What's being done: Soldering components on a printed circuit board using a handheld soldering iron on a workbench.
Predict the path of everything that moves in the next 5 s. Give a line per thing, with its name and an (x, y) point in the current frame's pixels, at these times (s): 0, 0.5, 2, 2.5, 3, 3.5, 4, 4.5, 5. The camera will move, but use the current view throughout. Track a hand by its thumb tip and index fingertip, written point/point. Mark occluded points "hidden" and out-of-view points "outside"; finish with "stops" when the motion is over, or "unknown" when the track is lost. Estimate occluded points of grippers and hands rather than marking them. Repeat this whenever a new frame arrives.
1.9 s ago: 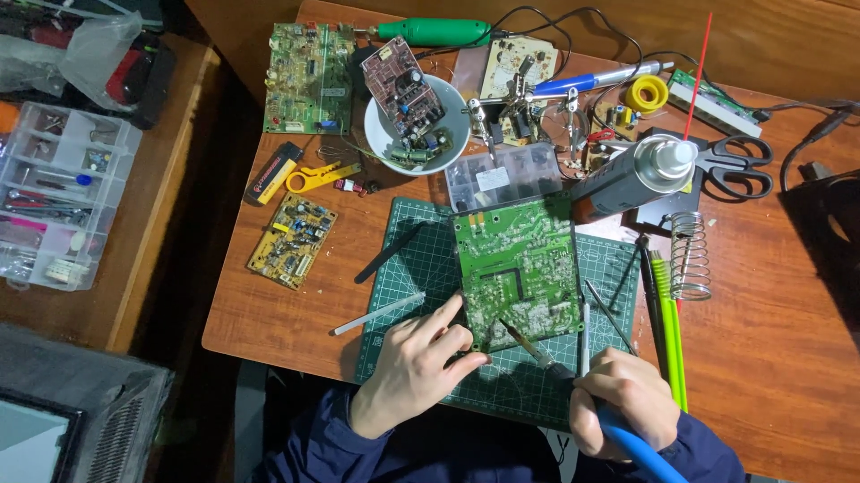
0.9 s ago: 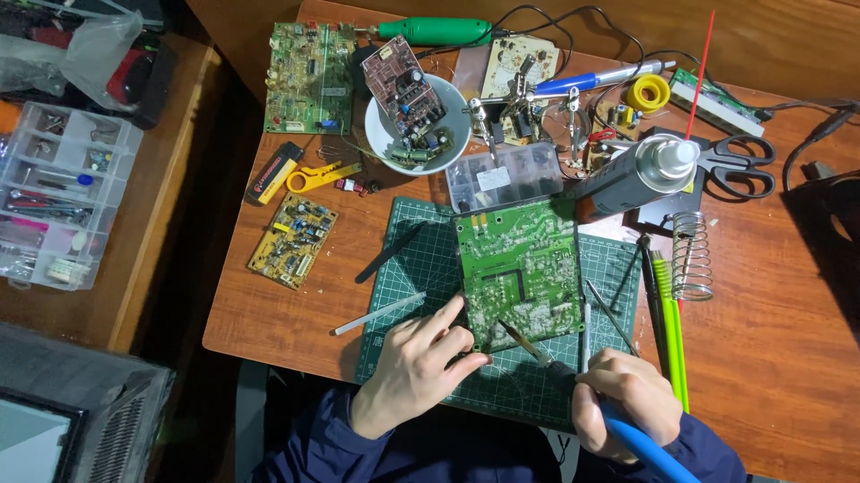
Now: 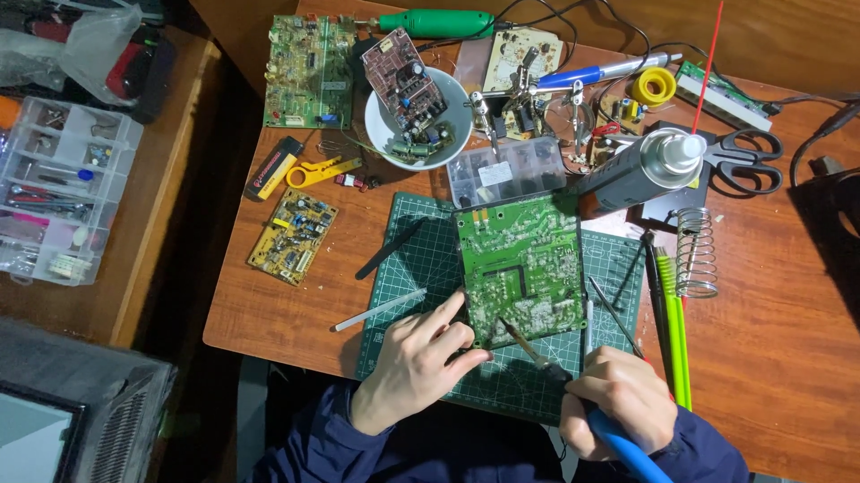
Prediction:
right hand: (573, 385)/(568, 390) (572, 388)/(568, 393) (580, 364)/(591, 389) (578, 371)/(587, 385) (576, 372)/(585, 393) (569, 377)/(583, 394) (566, 374)/(572, 388) (575, 371)/(585, 386) (581, 376)/(586, 386)

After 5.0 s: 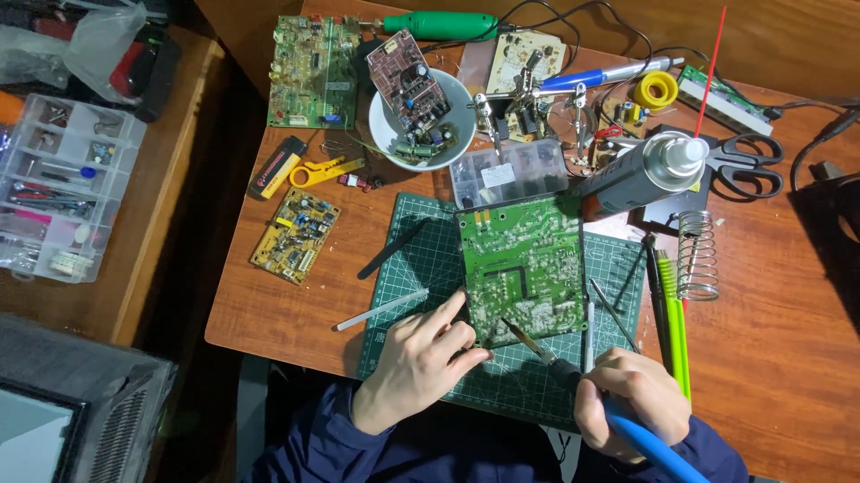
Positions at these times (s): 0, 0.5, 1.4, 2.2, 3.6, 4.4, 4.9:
right hand: (583, 377)/(588, 387) (578, 376)/(586, 393) (575, 378)/(582, 394) (569, 385)/(575, 392) stops

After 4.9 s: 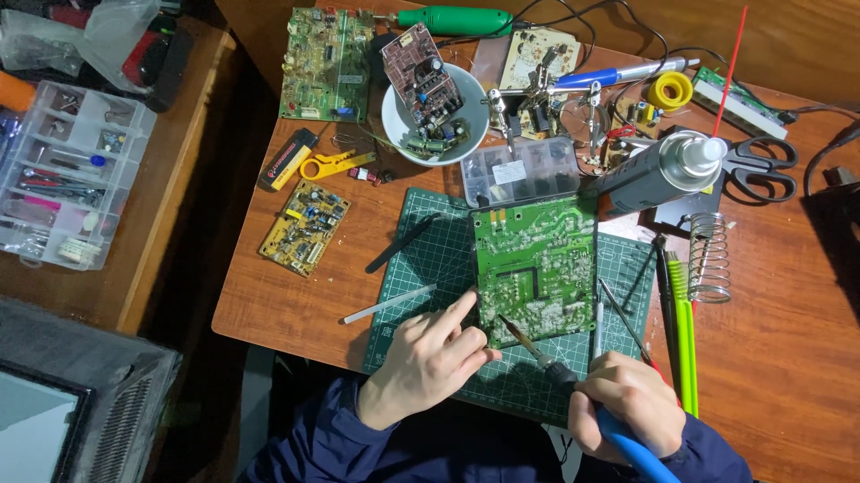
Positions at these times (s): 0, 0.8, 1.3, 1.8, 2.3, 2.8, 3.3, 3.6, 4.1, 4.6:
right hand: (576, 388)/(579, 387) (575, 389)/(579, 401) (568, 396)/(574, 398) (565, 391)/(571, 393) (567, 394)/(569, 393) (567, 396)/(572, 395) (571, 391)/(575, 395) (567, 388)/(571, 395) (559, 390)/(564, 389) (557, 400)/(564, 386)

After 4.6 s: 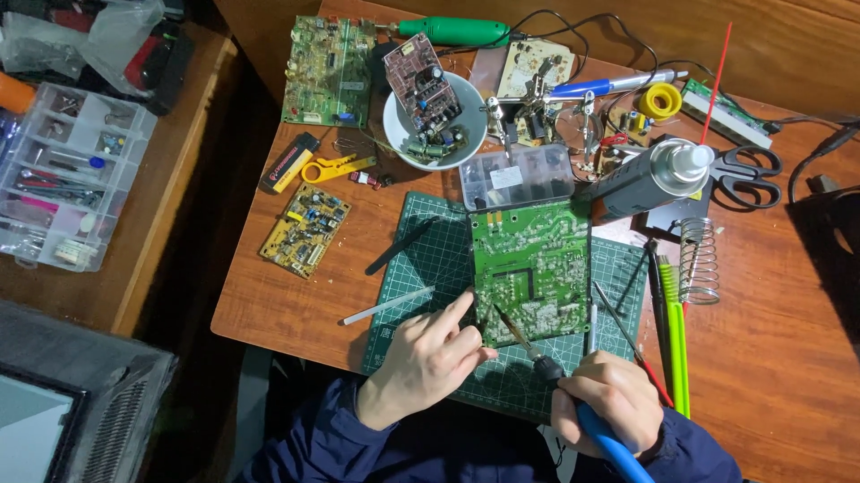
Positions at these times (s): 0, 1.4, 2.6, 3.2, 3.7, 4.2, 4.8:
blue-handled soldering iron: (550, 372) (562, 386) (544, 379) stops
right hand: (554, 398)/(560, 384) (577, 394)/(577, 401) (552, 389)/(557, 391) (556, 389)/(560, 390) stops

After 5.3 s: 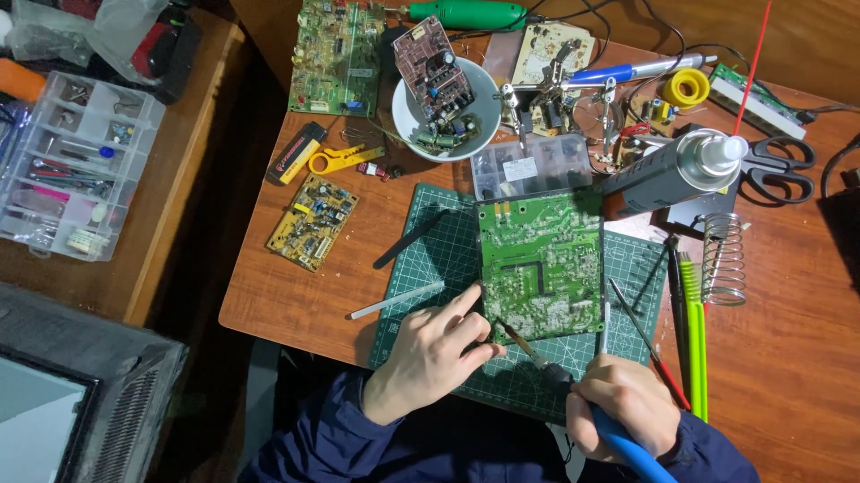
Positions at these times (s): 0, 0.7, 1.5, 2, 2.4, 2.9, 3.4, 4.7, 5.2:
blue-handled soldering iron: (559, 378) (564, 380) (563, 382) (564, 383) (565, 387) (572, 389) (572, 386) (569, 390) (574, 400)
right hand: (570, 394)/(577, 391) (576, 394)/(577, 394) (577, 394)/(579, 395) (578, 394)/(580, 397) (577, 403)/(582, 403) (586, 396)/(590, 403) (587, 393)/(590, 400) (578, 405)/(585, 406) (587, 406)/(591, 419)

